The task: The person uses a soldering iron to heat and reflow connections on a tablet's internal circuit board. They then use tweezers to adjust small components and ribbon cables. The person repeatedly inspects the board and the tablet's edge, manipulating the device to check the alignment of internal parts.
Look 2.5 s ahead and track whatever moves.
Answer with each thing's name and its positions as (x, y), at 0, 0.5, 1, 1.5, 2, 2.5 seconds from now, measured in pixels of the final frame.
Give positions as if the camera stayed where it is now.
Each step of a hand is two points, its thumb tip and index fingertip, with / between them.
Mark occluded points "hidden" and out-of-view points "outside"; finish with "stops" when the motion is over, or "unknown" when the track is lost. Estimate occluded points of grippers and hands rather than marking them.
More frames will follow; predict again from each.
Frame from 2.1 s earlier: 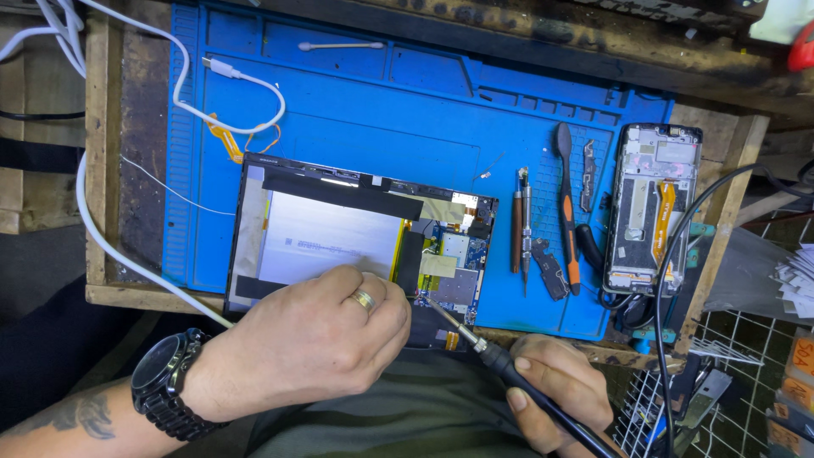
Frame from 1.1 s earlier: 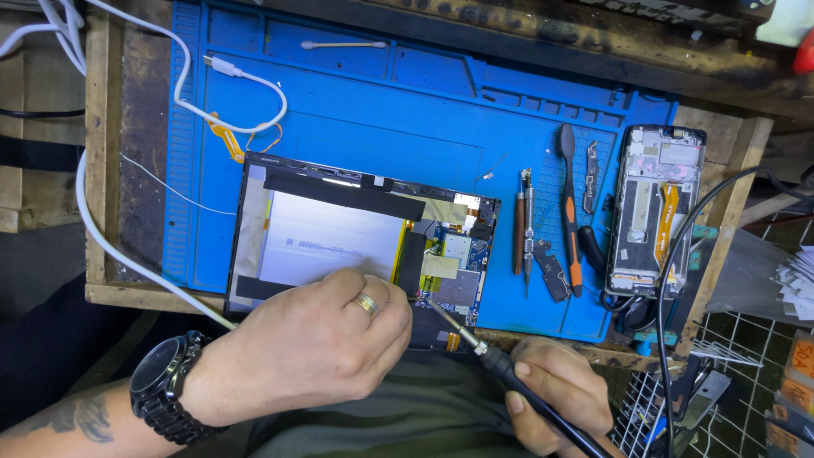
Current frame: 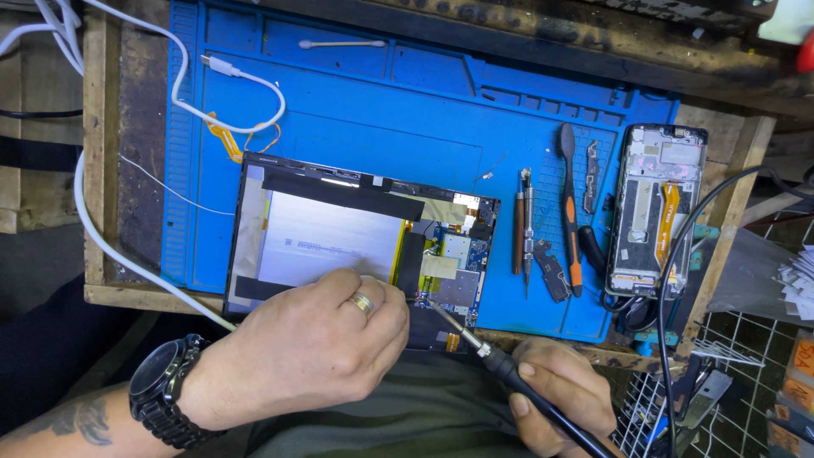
black-handled soldering iron: (524, 389) (524, 389) (530, 388) (563, 376) (598, 358) (624, 370)
metal tweezers: hidden hidden hidden (371, 272) (347, 260) (341, 266)
left hand: (370, 339)/(376, 308) (369, 341)/(373, 309) (369, 337)/(374, 308) (333, 301)/(358, 259) (326, 272)/(349, 229) (318, 262)/(347, 231)
right hand: (514, 394)/(528, 366) (512, 395)/(527, 366) (523, 394)/(540, 364) (561, 391)/(574, 358) (595, 370)/(612, 349) (617, 394)/(642, 362)

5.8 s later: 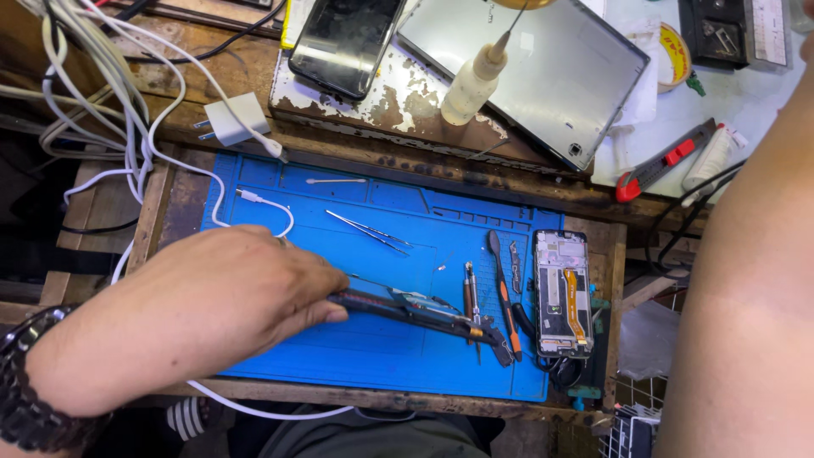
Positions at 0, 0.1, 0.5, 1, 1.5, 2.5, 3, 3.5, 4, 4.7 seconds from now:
opened tablet with exposed battery: (375, 305) (369, 295) (372, 277) (362, 288) (361, 308) (334, 320) (326, 335) (328, 347) stops
left hand: (338, 322)/(313, 303) (347, 311)/(318, 296) (352, 294)/(333, 278) (345, 303)/(337, 284) (323, 354)/(325, 310) (310, 382)/(320, 322) (299, 392)/(316, 334) (295, 424)/(313, 343) (310, 406)/(209, 340) (314, 412)/(244, 364)

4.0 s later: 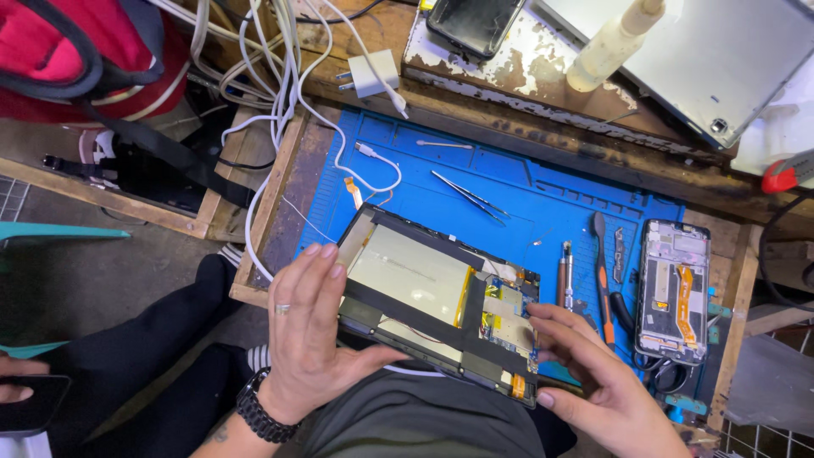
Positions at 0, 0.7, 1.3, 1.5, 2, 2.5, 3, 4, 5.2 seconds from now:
opened tablet with exposed battery: (430, 299) (427, 298) (429, 302) (427, 301) (435, 299) (446, 297) (491, 262) (479, 252) (413, 276)
left hand: (406, 351)/(338, 262) (408, 357)/(356, 296) (409, 362)/(369, 299) (408, 363)/(370, 300) (406, 363)/(373, 299) (413, 345)/(379, 278) (455, 276)/(424, 215) (438, 258)/(420, 201) (309, 298)/(295, 240)
right hand: (545, 400)/(533, 329) (545, 394)/(535, 321) (542, 378)/(540, 311) (542, 375)/(542, 310) (551, 373)/(551, 313) (563, 374)/(562, 321) (595, 360)/(607, 320) (623, 347)/(636, 313) (551, 334)/(561, 282)

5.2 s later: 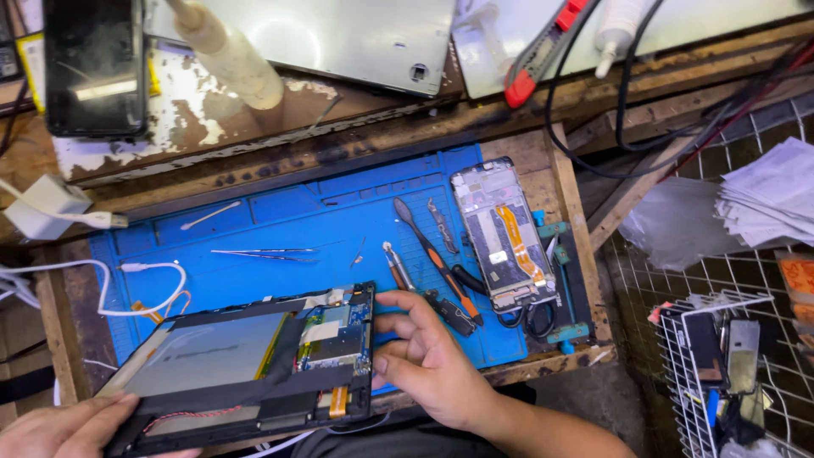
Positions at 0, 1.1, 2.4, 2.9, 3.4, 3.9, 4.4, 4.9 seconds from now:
opened tablet with exposed battery: (242, 369) (204, 403) (211, 416) (199, 453) (201, 455) (195, 457) outside (281, 447)
left hand: (168, 438)/(118, 395) outside/(78, 414) outside/(71, 415) outside/(90, 424) outside/(95, 431) outside/(92, 436) outside/(131, 453) outside
right hand: (379, 361)/(377, 297) (351, 352)/(348, 339) (390, 363)/(387, 357) (371, 411)/(373, 412) (362, 435)/(368, 437) (360, 451)/(373, 449) (404, 456)/(422, 450) (440, 457)/(448, 447)

